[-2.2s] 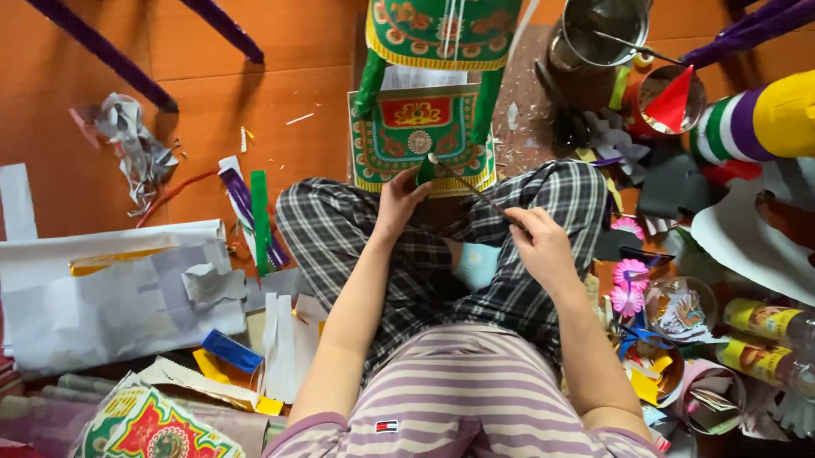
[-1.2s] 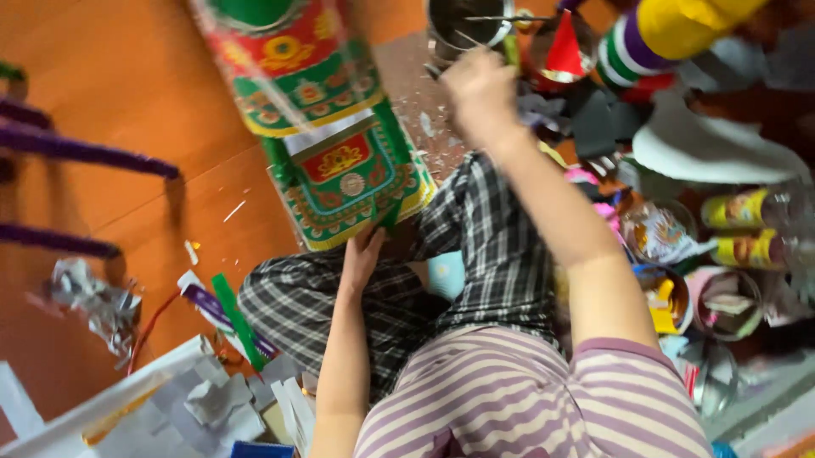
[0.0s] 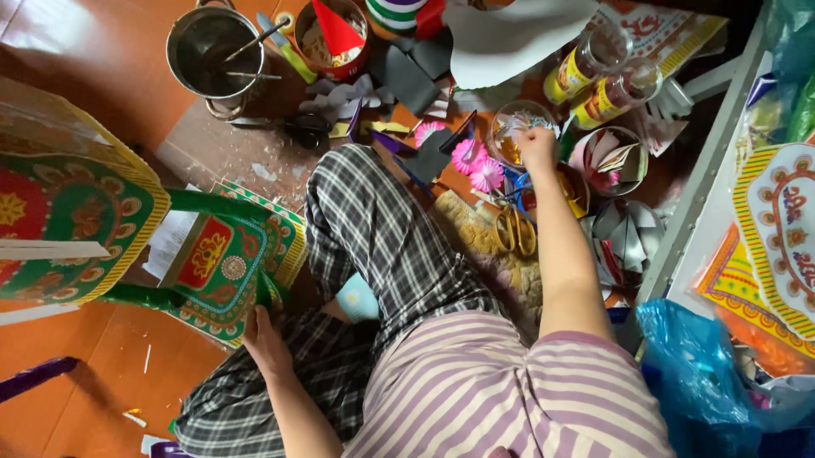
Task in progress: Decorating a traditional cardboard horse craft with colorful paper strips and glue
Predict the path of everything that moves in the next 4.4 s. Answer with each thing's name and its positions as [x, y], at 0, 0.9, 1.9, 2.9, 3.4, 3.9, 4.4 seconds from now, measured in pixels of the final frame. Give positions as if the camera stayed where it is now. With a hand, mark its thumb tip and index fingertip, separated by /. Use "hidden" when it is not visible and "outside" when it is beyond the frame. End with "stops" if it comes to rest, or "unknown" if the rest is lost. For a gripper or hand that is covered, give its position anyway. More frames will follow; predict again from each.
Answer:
green paper horse ear: [266, 293] [248, 312] outside outside outside outside outside
small orange foil strip: hidden [528, 137] [281, 255] [261, 286] [253, 301] [265, 311] [286, 298]
left hand: [261, 302]/[263, 298] [268, 307]/[274, 301] [264, 321]/[256, 306] [274, 324]/[264, 307] [260, 331]/[259, 320] [259, 330]/[260, 323] [279, 319]/[291, 317]
right hand: [515, 137]/[517, 141] [531, 142]/[532, 134] [279, 270]/[265, 252] [255, 322]/[199, 351] [249, 335]/[216, 290] [255, 317]/[226, 268] [292, 252]/[274, 227]

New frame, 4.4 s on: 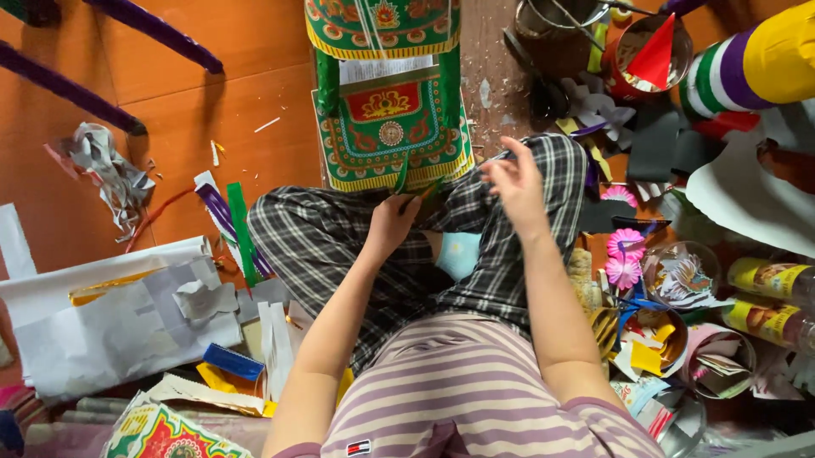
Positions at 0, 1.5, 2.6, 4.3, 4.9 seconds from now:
green paper horse ear: [401, 177] [427, 188] [405, 139] [423, 167] [424, 177]
thin glue applicator stick: [577, 24] [577, 24] [530, 17] hidden hidden
left hand: [415, 197]/[417, 205] [429, 197]/[432, 188] [406, 157]/[409, 149] [420, 183]/[420, 175] [421, 191]/[416, 181]
right hand: [494, 168]/[503, 137] [440, 195]/[443, 191] [527, 56]/[533, 39] [712, 170]/[706, 162] [684, 288]/[678, 279]

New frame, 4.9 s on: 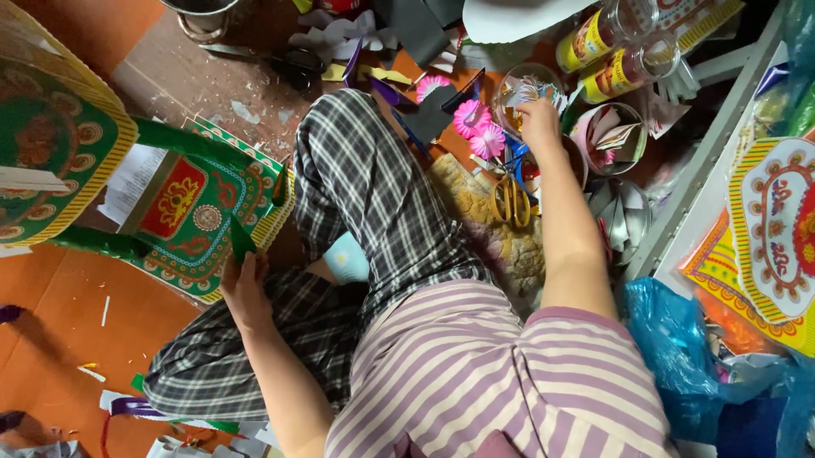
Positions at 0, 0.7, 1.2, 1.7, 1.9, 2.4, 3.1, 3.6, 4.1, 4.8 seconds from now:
green paper horse ear: [241, 239] [245, 236] [238, 240] [236, 243] [238, 242] [238, 242] [239, 245] [243, 246] [264, 268] [255, 282]
small orange foil strip: hidden hidden hidden hidden hidden hidden hidden hidden [262, 260] [257, 294]
white fringed paper cutouts: [530, 94] [527, 92] [526, 97] [519, 93] [519, 93] [517, 98] [517, 88] [520, 91] [519, 109] [519, 109]
left hand: [249, 253]/[240, 246] [254, 248]/[244, 243] [247, 252]/[239, 243] [246, 254]/[243, 247] [246, 255]/[241, 247] [244, 254]/[239, 246] [247, 258]/[242, 250] [250, 257]/[244, 249] [265, 284]/[263, 270] [255, 295]/[252, 280]
right hand: [524, 114]/[515, 110] [505, 109]/[516, 114] [536, 103]/[536, 88] [521, 103]/[521, 90] [518, 109]/[516, 95] [524, 113]/[518, 92] [516, 96]/[531, 66] [520, 100]/[530, 70] [309, 227]/[264, 254] [293, 242]/[251, 302]

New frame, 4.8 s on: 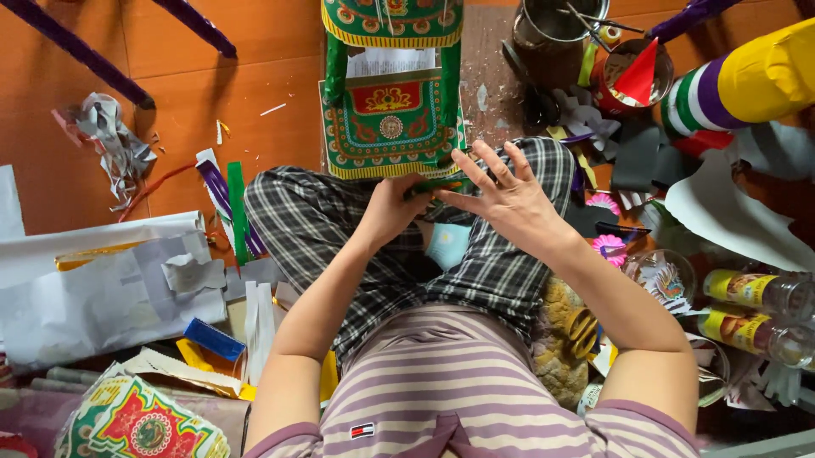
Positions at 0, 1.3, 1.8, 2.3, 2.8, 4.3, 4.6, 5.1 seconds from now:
green paper horse ear: [434, 186] [438, 187] [450, 162] [442, 132] [428, 132] [368, 137] stops
thin glue applicator stick: [583, 23] [583, 23] [583, 23] [572, 5] [549, 9] [415, 169] [412, 173] [414, 162]
small orange foil strip: [439, 192] [439, 186] [451, 159] [443, 127] [430, 130] hidden hidden hidden
left hand: [428, 193]/[432, 184] [424, 195]/[425, 184] [422, 187]/[446, 178] [429, 163]/[436, 160] [424, 159]/[424, 157] [375, 152]/[380, 153] [370, 147]/[377, 146] [368, 151]/[374, 153]
right hand: [491, 189]/[438, 191] [451, 179]/[473, 138] [467, 145]/[486, 109] [579, 26]/[580, 25] [562, 31]/[563, 27] [460, 196]/[451, 187] [456, 198]/[448, 190] [460, 192]/[450, 181]

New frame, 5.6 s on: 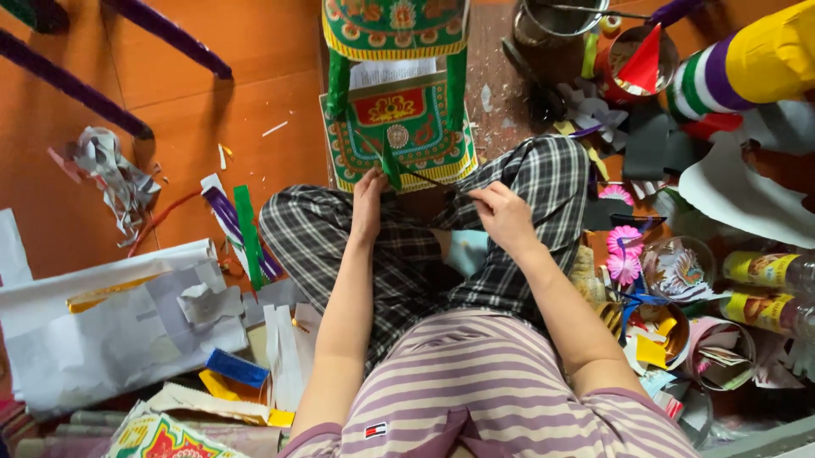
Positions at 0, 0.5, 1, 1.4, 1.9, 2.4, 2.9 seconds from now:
green paper horse ear: [455, 157] [455, 157] [455, 157] [459, 136] [464, 107] outside outside
green paper horse ear: [390, 163] [392, 157] [391, 153] [418, 149] [415, 123] hidden hidden
thin glue applicator stick: [434, 181] [445, 179] [565, 28] [588, 15] stops
small orange foil strip: hidden hidden hidden [420, 143] [417, 120] hidden hidden
left hand: [386, 176]/[392, 179] [386, 170]/[390, 163] [394, 171]/[398, 170] [422, 171]/[423, 172] [416, 168]/[430, 134] unknown
right hand: [476, 200]/[470, 194] [477, 201]/[473, 195] [573, 67]/[571, 65] [457, 131]/[439, 119] [457, 140]/[469, 136] unknown

